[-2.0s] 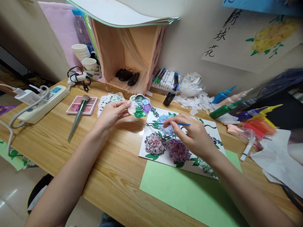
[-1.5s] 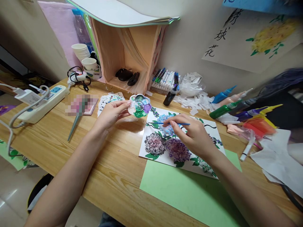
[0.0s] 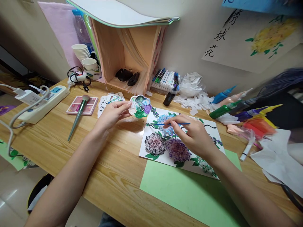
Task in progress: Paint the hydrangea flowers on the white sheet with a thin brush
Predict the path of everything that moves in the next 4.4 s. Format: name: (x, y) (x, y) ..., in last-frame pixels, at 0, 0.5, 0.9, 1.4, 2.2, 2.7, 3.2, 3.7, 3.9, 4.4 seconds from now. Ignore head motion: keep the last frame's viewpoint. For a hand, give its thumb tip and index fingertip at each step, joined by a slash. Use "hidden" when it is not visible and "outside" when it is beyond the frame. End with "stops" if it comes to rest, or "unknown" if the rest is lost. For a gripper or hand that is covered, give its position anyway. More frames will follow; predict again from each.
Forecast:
flower-shaped paint palette: (140, 106) (140, 106) (145, 110) (149, 114) (142, 107) stops
thin blue paintbrush: (172, 124) (172, 124) (202, 118) (189, 121) (186, 122) (180, 124) stops
left hand: (135, 104)/(134, 103) (135, 104)/(135, 103) (140, 105)/(139, 106) (145, 109)/(144, 110) (136, 105)/(136, 104) stops
right hand: (171, 123)/(165, 126) (171, 122)/(165, 126) (209, 112)/(191, 118) (190, 119)/(177, 124) (188, 119)/(178, 122) (179, 121)/(172, 125) stops

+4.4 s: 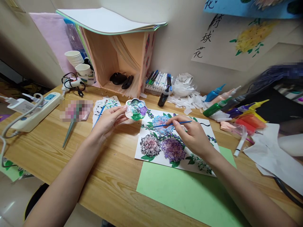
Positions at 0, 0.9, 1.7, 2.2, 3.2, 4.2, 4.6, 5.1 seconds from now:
flower-shaped paint palette: (136, 110) (136, 109) (136, 109) (136, 109) (136, 109) (143, 116) (145, 118) (147, 106)
thin blue paintbrush: (173, 124) (170, 124) (170, 125) (171, 124) (170, 125) (181, 125) (186, 124) (279, 123)
left hand: (129, 108)/(130, 107) (129, 108)/(130, 107) (128, 107)/(130, 106) (128, 107)/(130, 107) (128, 107)/(130, 107) (137, 113)/(138, 112) (140, 114)/(140, 113) (138, 104)/(140, 103)
right hand: (173, 121)/(166, 125) (171, 123)/(161, 124) (169, 124)/(161, 126) (171, 123)/(163, 125) (170, 123)/(161, 126) (183, 125)/(171, 127) (188, 122)/(175, 125) (269, 120)/(262, 117)

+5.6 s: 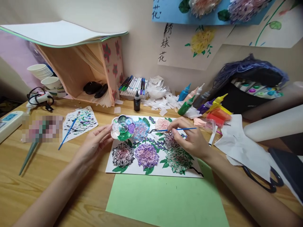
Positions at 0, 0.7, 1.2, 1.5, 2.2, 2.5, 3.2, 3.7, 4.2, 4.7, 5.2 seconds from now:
flower-shaped paint palette: (123, 128) (123, 130) (125, 131) (125, 131) (125, 132) (125, 132) (129, 135) (130, 136) (127, 133) stops
thin blue paintbrush: (176, 130) (177, 132) (172, 133) (174, 133) (171, 133) (172, 133) (177, 147) (173, 149) (181, 127) (176, 128) (177, 127)
left hand: (115, 127)/(116, 126) (115, 129)/(115, 129) (117, 131)/(117, 129) (118, 131)/(118, 130) (118, 130)/(118, 129) (118, 130)/(117, 128) (121, 132)/(123, 130) (122, 134)/(124, 131) (119, 131)/(121, 128) stops
right hand: (173, 130)/(170, 132) (174, 132)/(170, 132) (170, 134)/(166, 134) (171, 133)/(166, 133) (169, 135)/(164, 134) (170, 134)/(165, 133) (173, 149)/(165, 148) (168, 150)/(159, 150) (180, 125)/(176, 128) (175, 127)/(171, 130) (175, 127)/(171, 130)

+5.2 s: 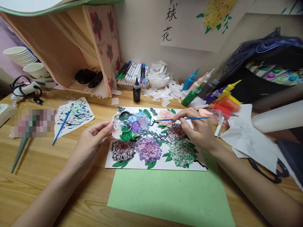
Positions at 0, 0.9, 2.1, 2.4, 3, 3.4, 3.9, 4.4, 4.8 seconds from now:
flower-shaped paint palette: (125, 126) (124, 124) (121, 121) stops
thin blue paintbrush: (183, 119) (196, 120) (185, 119) stops
left hand: (116, 124)/(118, 120) (115, 123)/(116, 121) (111, 121)/(113, 119) stops
right hand: (180, 119)/(175, 122) (195, 119)/(184, 121) (184, 117)/(177, 122) (181, 120)/(174, 125) stops

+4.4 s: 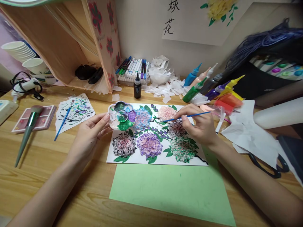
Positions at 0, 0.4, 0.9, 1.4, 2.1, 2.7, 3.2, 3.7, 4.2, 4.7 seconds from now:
flower-shaped paint palette: (122, 116) (121, 116) (122, 116) (122, 116) (122, 116) (128, 121) (121, 116) stops
thin blue paintbrush: (185, 117) (185, 116) (184, 116) (185, 115) (191, 116) (171, 141) (207, 115) (181, 116) stops
left hand: (111, 116)/(113, 114) (112, 116)/(112, 114) (112, 116)/(112, 114) (112, 116)/(112, 114) (112, 116)/(113, 114) (116, 120)/(120, 117) (111, 117)/(113, 114) (109, 115)/(111, 113) stops
right hand: (181, 116)/(176, 120) (182, 115)/(176, 119) (180, 115)/(174, 119) (182, 115)/(176, 118) (189, 114)/(180, 118) (168, 143)/(153, 139) (203, 113)/(185, 118) (177, 115)/(171, 121) (176, 116)/(170, 121) (175, 117)/(169, 122)

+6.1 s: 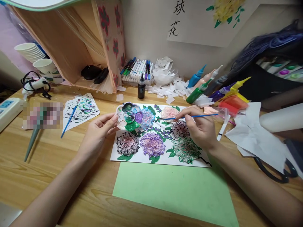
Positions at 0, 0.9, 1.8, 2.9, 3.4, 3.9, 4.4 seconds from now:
thin blue paintbrush: (189, 117) (184, 117) (205, 134) (188, 121) (186, 118) stops
right hand: (186, 115)/(178, 121) (181, 117)/(175, 123) (195, 131)/(180, 133) (184, 120)/(177, 125) stops

